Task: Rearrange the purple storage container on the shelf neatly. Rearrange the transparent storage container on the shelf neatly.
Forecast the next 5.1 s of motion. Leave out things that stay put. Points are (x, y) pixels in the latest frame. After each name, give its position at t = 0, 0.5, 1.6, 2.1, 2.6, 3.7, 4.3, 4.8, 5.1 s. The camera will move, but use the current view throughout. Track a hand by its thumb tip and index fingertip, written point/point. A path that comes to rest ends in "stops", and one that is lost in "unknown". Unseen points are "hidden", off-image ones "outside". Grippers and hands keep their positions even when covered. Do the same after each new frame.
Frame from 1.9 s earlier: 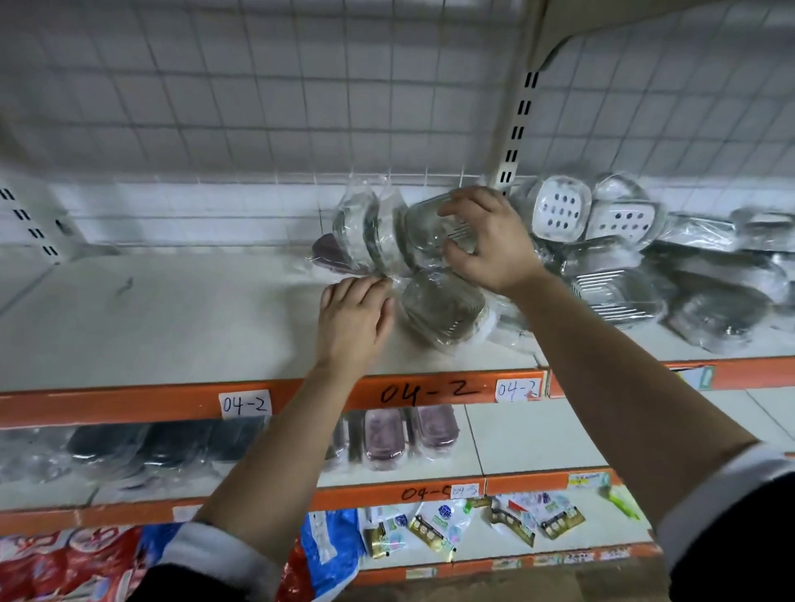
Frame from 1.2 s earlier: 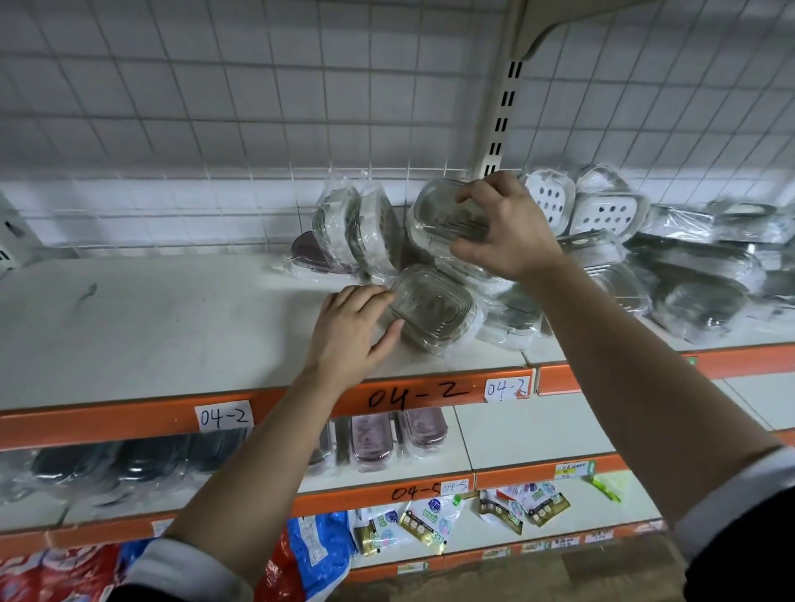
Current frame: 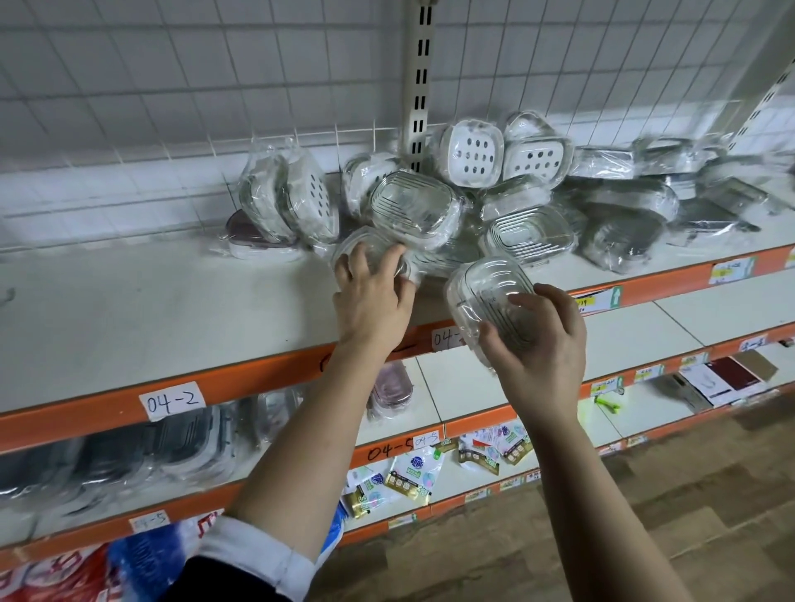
transparent lidded container in plastic wrap: (493, 305) (558, 335) (582, 402) (522, 384) (519, 381) (478, 335) stops
transparent lidded container in plastic wrap: (371, 261) (409, 286) (510, 425) (463, 378) (439, 340) (447, 347) stops
left hand: (401, 278)/(399, 249) (447, 314)/(434, 289) (531, 447)/(519, 428) (480, 393)/(462, 375) (448, 354)/(438, 338) (462, 395)/(454, 394) (543, 412)/(535, 416) (556, 346)/(538, 347) (508, 286)/(483, 278)
right hand: (486, 326)/(507, 301) (545, 350)/(555, 324) (573, 411)/(575, 399) (516, 396)/(520, 386) (514, 399)/(515, 378) (477, 357)/(478, 341) (565, 396)/(554, 381) (619, 339)/(606, 328) (600, 273)/(587, 262)

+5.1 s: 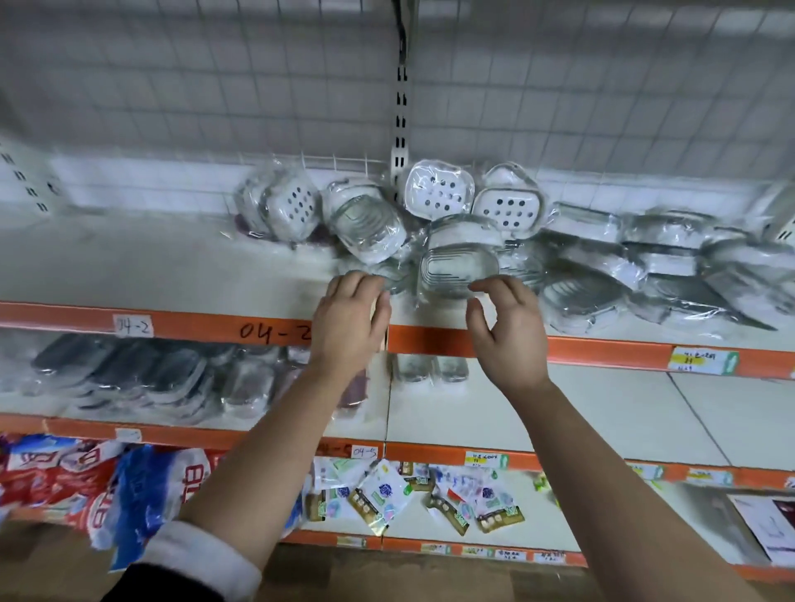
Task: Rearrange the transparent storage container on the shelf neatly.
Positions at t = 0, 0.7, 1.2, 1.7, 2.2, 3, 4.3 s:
transparent lidded container in plastic wrap: (369, 228) (362, 213) (343, 221) (304, 263) (311, 265) (334, 277) (361, 306)
transparent lidded container in plastic wrap: (457, 272) (454, 280) (474, 287) (470, 285) (460, 288) (463, 284) (462, 323)
left hand: (382, 293)/(376, 285) (393, 223)/(391, 198) (370, 243)/(365, 228) (329, 287)/(314, 260) (334, 290)/(321, 260) (355, 303)/(342, 273) (383, 330)/(359, 295)
right hand: (476, 304)/(471, 291) (434, 246)/(432, 240) (411, 255)/(406, 250) (399, 280)/(397, 273) (440, 297)/(457, 278) (449, 314)/(469, 275) (462, 355)/(468, 329)

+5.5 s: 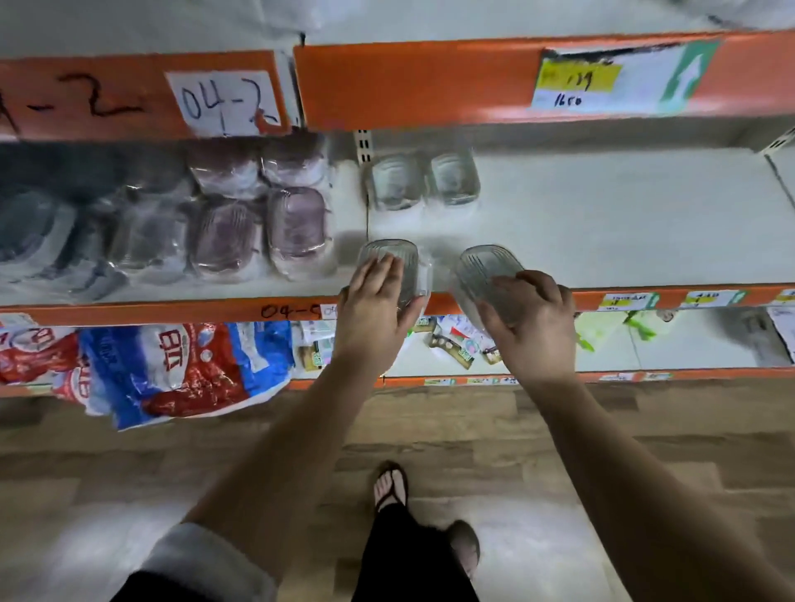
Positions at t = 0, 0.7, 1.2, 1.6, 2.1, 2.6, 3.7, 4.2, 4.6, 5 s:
transparent lidded container in plastic wrap: (391, 273) (396, 233) stops
transparent lidded container in plastic wrap: (491, 283) (471, 246) (466, 222) stops
transparent lidded container in plastic wrap: outside outside outside outside outside outside outside outside (450, 12) (440, 29)
left hand: (419, 297)/(393, 262) (412, 263)/(400, 239) (408, 307)/(404, 305) (429, 310)/(424, 305) (450, 260)/(434, 249) outside outside outside outside outside
right hand: (484, 301)/(496, 283) (458, 256)/(473, 247) (464, 231)/(469, 230) (488, 267)/(493, 254) (572, 192)/(555, 186) outside outside outside outside outside

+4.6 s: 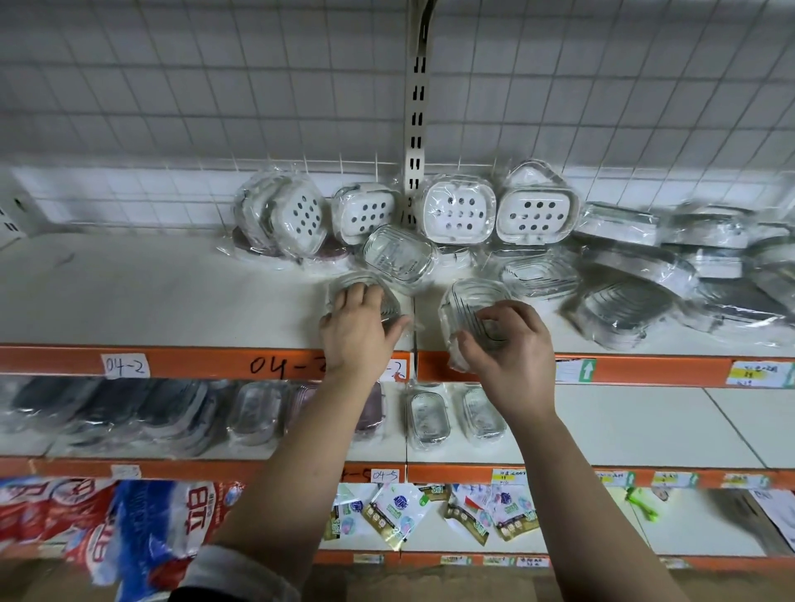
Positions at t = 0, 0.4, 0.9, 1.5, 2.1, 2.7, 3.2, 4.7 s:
transparent lidded container in plastic wrap: (363, 304) (358, 307) (356, 309) (409, 378) (479, 512) (451, 421) (442, 372) (444, 388)
transparent lidded container in plastic wrap: (477, 320) (472, 327) (475, 330) (538, 398) (547, 484) (500, 424) (496, 420) (470, 366)
left hand: (408, 313)/(376, 297) (389, 318)/(368, 292) (392, 316)/(366, 296) (433, 397)/(409, 362) (481, 527)/(456, 491) (457, 427)/(435, 412) (451, 370)/(432, 360) (436, 433)/(435, 427)
right hand: (461, 336)/(477, 322) (455, 345)/(472, 329) (456, 357)/(476, 331) (529, 438)/(544, 407) (549, 516)/(560, 491) (495, 445)/(505, 434) (490, 440)/(501, 427) (469, 392)/(476, 377)

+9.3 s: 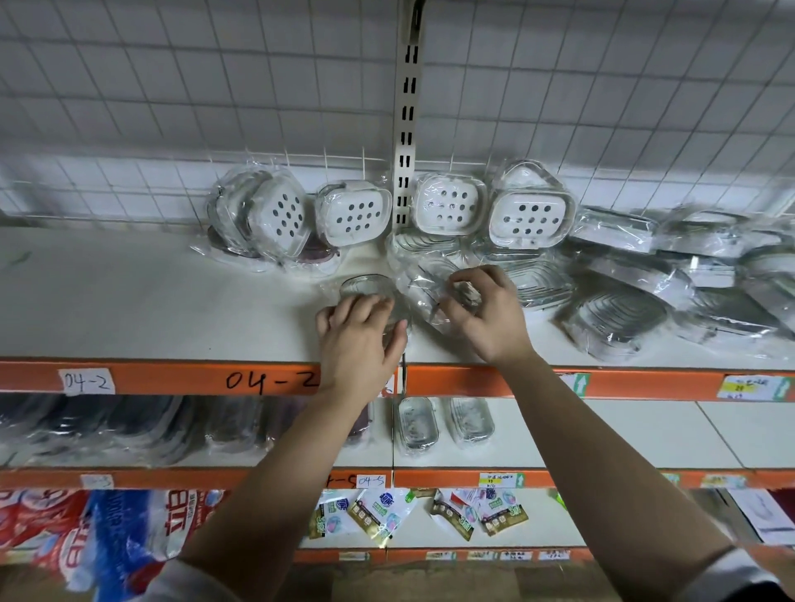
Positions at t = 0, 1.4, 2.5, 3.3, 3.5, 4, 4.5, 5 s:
transparent lidded container in plastic wrap: (369, 307) (476, 459) (422, 412) (418, 415) (419, 416) stops
transparent lidded container in plastic wrap: (437, 294) (599, 470) (490, 437) (467, 414) (468, 414) (467, 421) stops
left hand: (400, 319)/(387, 305) (518, 501)/(477, 447) (441, 434)/(419, 406) (431, 432)/(419, 405) (434, 438)/(424, 412) (452, 476)/(444, 449) (437, 446)/(426, 430) (291, 306)/(289, 297)
right hand: (444, 302)/(449, 286) (594, 499)/(598, 463) (484, 453)/(495, 444) (456, 425)/(466, 409) (456, 431)/(469, 409) (500, 462)/(503, 441) (521, 434)/(519, 430) (400, 303)/(401, 294)

